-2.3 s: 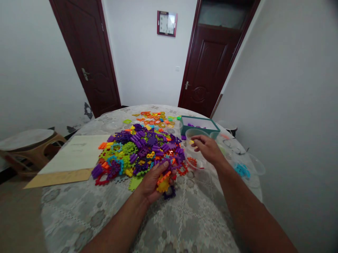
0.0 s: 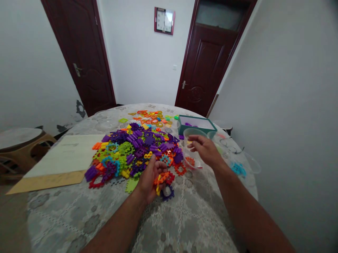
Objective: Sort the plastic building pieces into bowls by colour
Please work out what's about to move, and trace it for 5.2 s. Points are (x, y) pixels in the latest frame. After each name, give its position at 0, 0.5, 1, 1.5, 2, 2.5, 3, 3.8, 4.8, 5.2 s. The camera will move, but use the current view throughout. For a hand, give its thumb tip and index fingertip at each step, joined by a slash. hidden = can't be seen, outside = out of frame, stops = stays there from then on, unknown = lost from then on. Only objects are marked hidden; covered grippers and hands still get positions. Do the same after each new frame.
orange toothed ring: (158, 181) (164, 174) (201, 152) (222, 158) hidden hidden hidden hidden hidden hidden
solid yellow square tile: (158, 187) (158, 187) (164, 182) (173, 175) (178, 175) (190, 177) (195, 143) hidden hidden hidden
left hand: (156, 155)/(166, 167) (160, 157)/(171, 168) (164, 168)/(169, 162) (174, 177)/(173, 165) (178, 174)/(173, 170) (178, 174)/(174, 176) (170, 170)/(169, 172) (173, 204)/(168, 170) (172, 179)/(169, 154) (165, 169)/(168, 154)
right hand: (193, 143)/(189, 138) (171, 175)/(167, 174) (207, 152)/(206, 152) (229, 151)/(228, 150) (192, 175)/(187, 168) (199, 176)/(192, 170) (209, 140)/(208, 136) (200, 161)/(195, 159) (198, 165)/(192, 162) (198, 164)/(194, 162)

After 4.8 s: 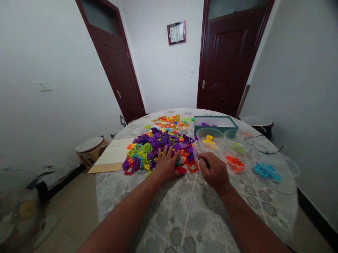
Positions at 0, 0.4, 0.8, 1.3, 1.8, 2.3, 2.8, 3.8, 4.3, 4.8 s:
light blue perforated square tile: hidden hidden hidden hidden hidden hidden hidden (167, 149) (175, 155) (186, 160)
red perforated square tile: hidden hidden hidden hidden hidden hidden hidden (166, 157) (168, 157) (178, 161)
solid orange square tile: hidden hidden hidden hidden hidden hidden hidden (169, 161) (174, 167) (181, 176)
light blue toothed ring: hidden hidden hidden hidden hidden hidden hidden (170, 168) (174, 176) (179, 185)
left hand: (184, 174)/(180, 152) (178, 165)/(180, 152) (185, 169)/(181, 151) (187, 166)/(183, 154) (184, 170)/(182, 157) (181, 165)/(182, 158) (177, 163)/(176, 161) (167, 148)/(167, 150) (175, 153)/(175, 155) (184, 160)/(186, 161)
right hand: (201, 160)/(196, 157) (202, 159)/(198, 157) (203, 159)/(198, 156) (204, 159)/(199, 156) (204, 160)/(199, 157) (203, 159)/(199, 157) (203, 160)/(198, 158) (181, 174)/(176, 164) (185, 172)/(180, 168) (189, 162)/(189, 160)

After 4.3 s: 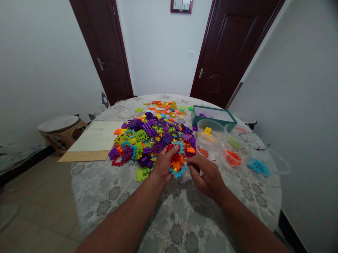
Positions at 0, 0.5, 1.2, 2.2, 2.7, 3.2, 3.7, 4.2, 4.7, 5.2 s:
light blue perforated square tile: (179, 148) (191, 154) (204, 145) (244, 153) (266, 158) (266, 158) hidden hidden hidden hidden
orange triangular piece: hidden hidden (186, 158) (192, 162) (193, 166) (205, 163) (242, 149) hidden hidden hidden
red perforated square tile: (171, 150) (179, 155) (175, 155) (182, 160) (185, 160) (182, 159) (183, 159) (190, 161) (197, 157) (252, 143)
solid orange square tile: (177, 162) (185, 171) (181, 167) (185, 172) (186, 173) (187, 173) (186, 173) (187, 177) (187, 175) (181, 168)
light blue toothed ring: (178, 171) (184, 181) (185, 175) (186, 182) (187, 183) (190, 181) (189, 182) (188, 186) (188, 185) (185, 177)
left hand: (180, 146)/(178, 147) (190, 154)/(189, 155) (182, 152)/(186, 149) (189, 157)/(188, 156) (189, 156)/(189, 154) (190, 156)/(189, 157) (188, 157)/(187, 159) (194, 160)/(193, 160) (191, 156)/(193, 161) (180, 149)/(185, 155)
right hand: (191, 167)/(185, 163) (195, 156)/(193, 154) (213, 147)/(211, 143) (265, 150)/(262, 143) (197, 163)/(193, 161) (213, 157)/(208, 156) (253, 149)/(248, 144) (209, 160)/(203, 154) (210, 157)/(204, 151) (261, 145)/(259, 141)

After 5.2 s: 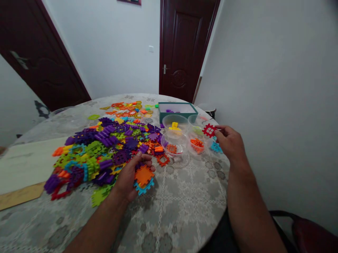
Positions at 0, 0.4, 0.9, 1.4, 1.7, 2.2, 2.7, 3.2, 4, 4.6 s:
red perforated square tile: (209, 131) (203, 133) (171, 149) stops
solid orange square tile: (144, 176) (144, 175) (143, 176) (142, 175) (147, 169) (200, 133) (196, 144) hidden hidden hidden
light blue toothed ring: (144, 186) (144, 186) (143, 187) (138, 185) (140, 182) (138, 183) (139, 179) (166, 147) (212, 147) hidden
yellow pronged connector: hidden hidden hidden hidden (148, 177) (148, 177) (142, 176) (140, 180) (147, 176) (170, 146)
left hand: (143, 154)/(149, 159) (143, 154)/(149, 159) (142, 153)/(148, 160) (135, 152)/(145, 159) (136, 153)/(145, 158) (135, 152)/(145, 158) (134, 152)/(144, 156) (132, 152)/(144, 156) (128, 151)/(143, 156) (142, 167)/(144, 156)
right hand: (214, 131)/(214, 128) (209, 133)/(207, 130) (184, 142)/(181, 138) (152, 184)/(147, 183) (154, 173)/(155, 174) (203, 134)/(203, 129) (150, 188)/(142, 180) (172, 156)/(168, 152) (153, 186)/(146, 174) (171, 149)/(168, 146)

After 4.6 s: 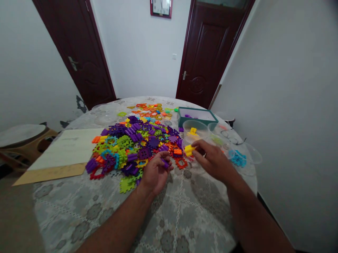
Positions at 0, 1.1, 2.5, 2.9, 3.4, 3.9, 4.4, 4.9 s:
yellow pronged connector: (189, 150) (197, 134) stops
purple pronged connector: (165, 163) (175, 156) hidden hidden hidden hidden hidden hidden
bunch of purple pieces: hidden hidden (154, 176) (154, 176) (154, 176) (158, 172) (158, 167) (161, 163)
left hand: (167, 164)/(168, 154) (169, 153)/(171, 151) (149, 155)/(148, 148) (138, 208)/(125, 175) (155, 194)/(147, 161) (163, 179)/(161, 160) (159, 172)/(162, 160) (162, 169)/(163, 162)
right hand: (194, 151)/(191, 148) (177, 159)/(172, 156) (182, 171)/(174, 172) (179, 176)/(172, 176) (171, 181)/(163, 176) (169, 181)/(162, 172) (171, 183)/(160, 173) (171, 179)/(162, 171)

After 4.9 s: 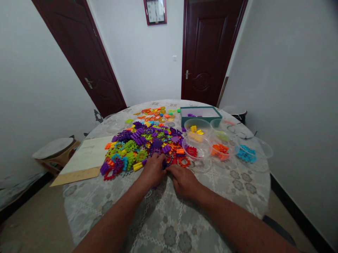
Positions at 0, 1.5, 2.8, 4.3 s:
yellow square frame: hidden (153, 140) (177, 154) (194, 130)
bunch of purple pieces: (163, 164) (151, 153) (160, 163) (163, 163)
left hand: (165, 169)/(166, 162) (156, 153)/(153, 147) (165, 165)/(168, 157) (168, 163)/(170, 156)
right hand: (174, 178)/(165, 171) (179, 172)/(170, 170) (179, 151)/(177, 152) (208, 131)/(206, 126)

